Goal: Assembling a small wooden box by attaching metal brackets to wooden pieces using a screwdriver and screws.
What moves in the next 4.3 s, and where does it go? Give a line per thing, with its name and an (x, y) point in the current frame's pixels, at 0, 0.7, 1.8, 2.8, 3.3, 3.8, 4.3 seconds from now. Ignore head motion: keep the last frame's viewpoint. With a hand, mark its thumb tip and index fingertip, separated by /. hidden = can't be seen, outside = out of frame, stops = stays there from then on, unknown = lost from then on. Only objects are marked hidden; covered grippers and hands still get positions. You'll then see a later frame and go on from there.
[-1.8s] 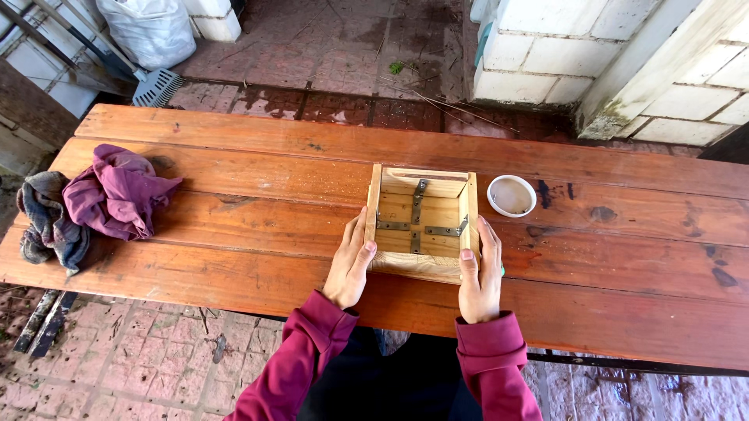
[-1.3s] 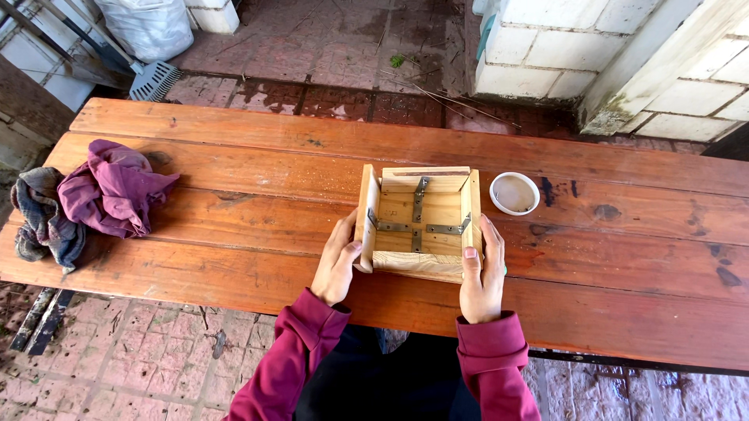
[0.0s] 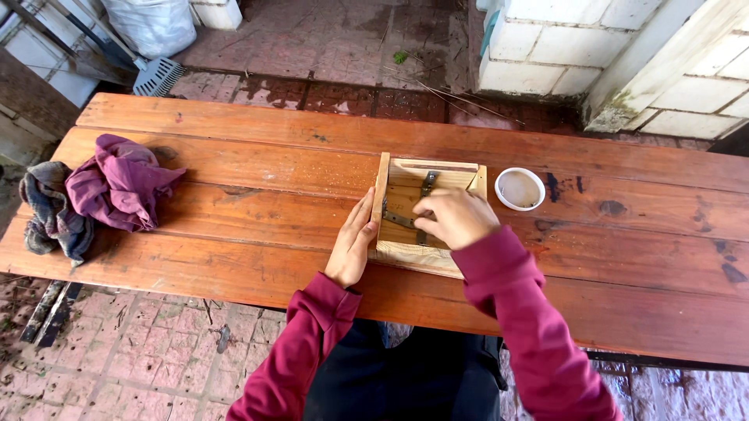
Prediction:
left hand: (371, 222)/(374, 188) (375, 236)/(376, 189) (376, 234)/(373, 189) (384, 231)/(376, 191) stops
right hand: (416, 222)/(418, 216) (420, 215)/(409, 216) (423, 214)/(415, 212) (507, 189)/(502, 185) (541, 189)/(540, 182) (532, 176)/(535, 182) (504, 192)/(504, 185)

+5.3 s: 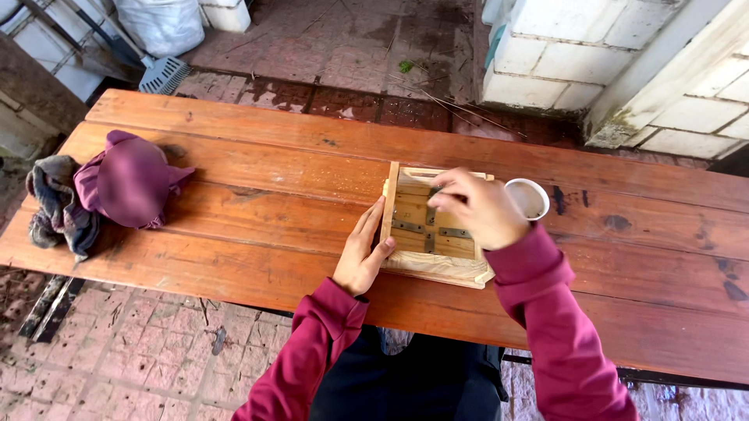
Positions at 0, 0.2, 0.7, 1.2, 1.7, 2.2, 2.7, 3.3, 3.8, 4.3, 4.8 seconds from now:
screwdriver with black and green handle: (501, 248) (501, 248) (501, 248) (501, 248) (501, 248) (501, 248) (537, 217) (478, 188) stops
right hand: (436, 198)/(433, 184) (414, 214)/(414, 214) (428, 224)/(421, 225) (424, 223)/(422, 217) (421, 218)/(423, 218) (511, 216)/(518, 210) (555, 230)/(566, 217) (502, 180)/(505, 154) (498, 174)/(501, 147) (504, 171)/(508, 145) (502, 172)/(509, 144)

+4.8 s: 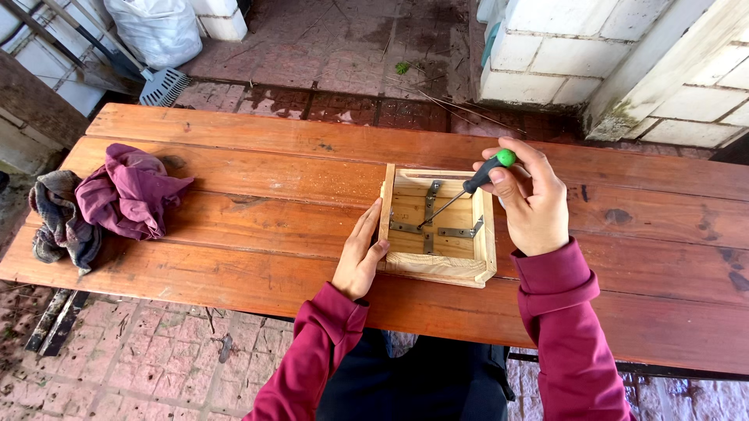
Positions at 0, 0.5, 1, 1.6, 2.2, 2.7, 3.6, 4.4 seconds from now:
screwdriver with black and green handle: (472, 185) (445, 186) (443, 189) (428, 197) (428, 189) (444, 192) (423, 213) (430, 199)
right hand: (495, 169)/(501, 141) (436, 165)/(464, 160) (442, 151)/(448, 143) (441, 187)/(422, 162) (416, 165)/(434, 141) (437, 167)/(476, 172) (423, 173)/(437, 157) (429, 175)/(449, 158)

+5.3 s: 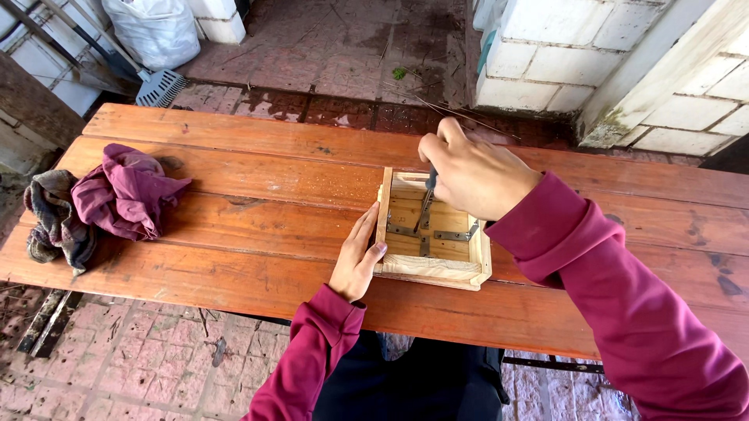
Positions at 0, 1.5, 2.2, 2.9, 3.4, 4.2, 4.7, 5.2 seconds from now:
screwdriver with black and green handle: (431, 187) (432, 193) (426, 209) (449, 196) (542, 228) (509, 275) stops
left hand: (382, 244)/(379, 202) (378, 245)/(378, 205) (377, 243)/(378, 205) (378, 242)/(377, 206) (365, 231)/(374, 208) stops
right hand: (445, 175)/(434, 153) (434, 178)/(450, 157) (425, 194)/(458, 181) (445, 180)/(473, 185) (566, 245)/(556, 224) (521, 258)/(519, 255) (519, 212)/(530, 206) (521, 212)/(523, 205)

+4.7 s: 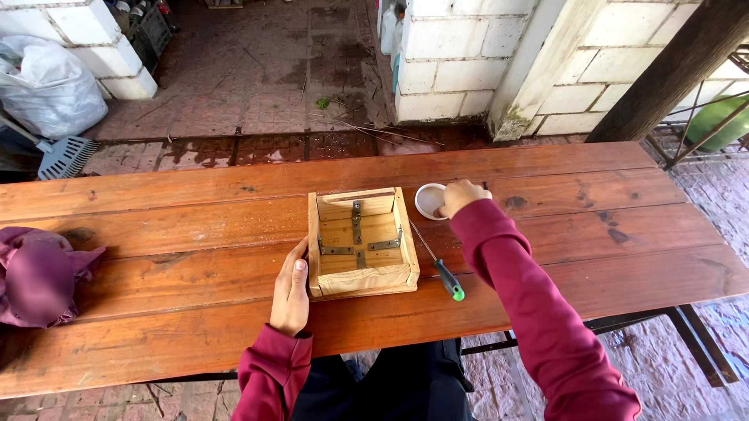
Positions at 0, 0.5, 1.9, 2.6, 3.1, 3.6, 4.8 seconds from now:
right hand: (440, 212)/(449, 204) (442, 211)/(444, 205) (344, 237)/(348, 239) (342, 242)/(336, 240) stops

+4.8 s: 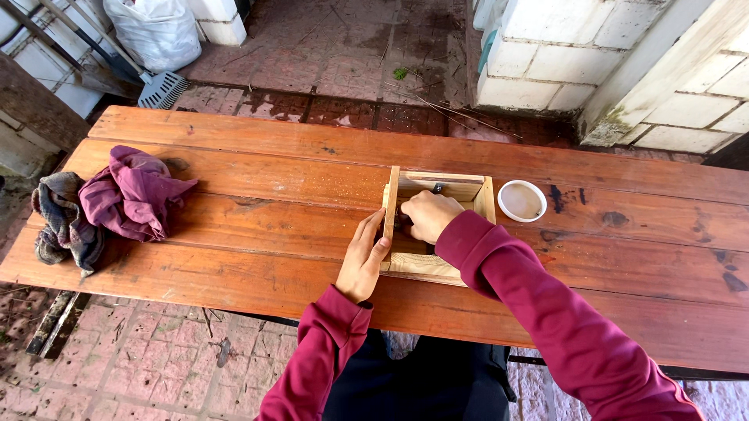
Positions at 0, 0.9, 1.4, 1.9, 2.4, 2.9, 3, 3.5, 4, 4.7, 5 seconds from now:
screwdriver with black and green handle: hidden hidden hidden (514, 272) (599, 206) (457, 184) (454, 186) (446, 188) (417, 178) (414, 179) (387, 174)
left hand: (385, 237)/(385, 209) (384, 236)/(385, 209) (383, 237)/(384, 210) (381, 237)/(382, 211) (382, 237)/(381, 210) (383, 237)/(384, 210) (384, 237)/(384, 210) (384, 236)/(385, 210) (381, 215)/(381, 185) (408, 196)/(411, 185) (401, 201)/(397, 211)
right hand: (417, 227)/(410, 221) (419, 225)/(409, 216) (415, 226)/(419, 226) (533, 272)/(551, 265) (634, 222)/(658, 205) (488, 175)/(487, 145) (480, 177)/(480, 147) (465, 177)/(463, 152) (419, 149)/(422, 148) (385, 138)/(440, 162) (383, 170)/(387, 153)

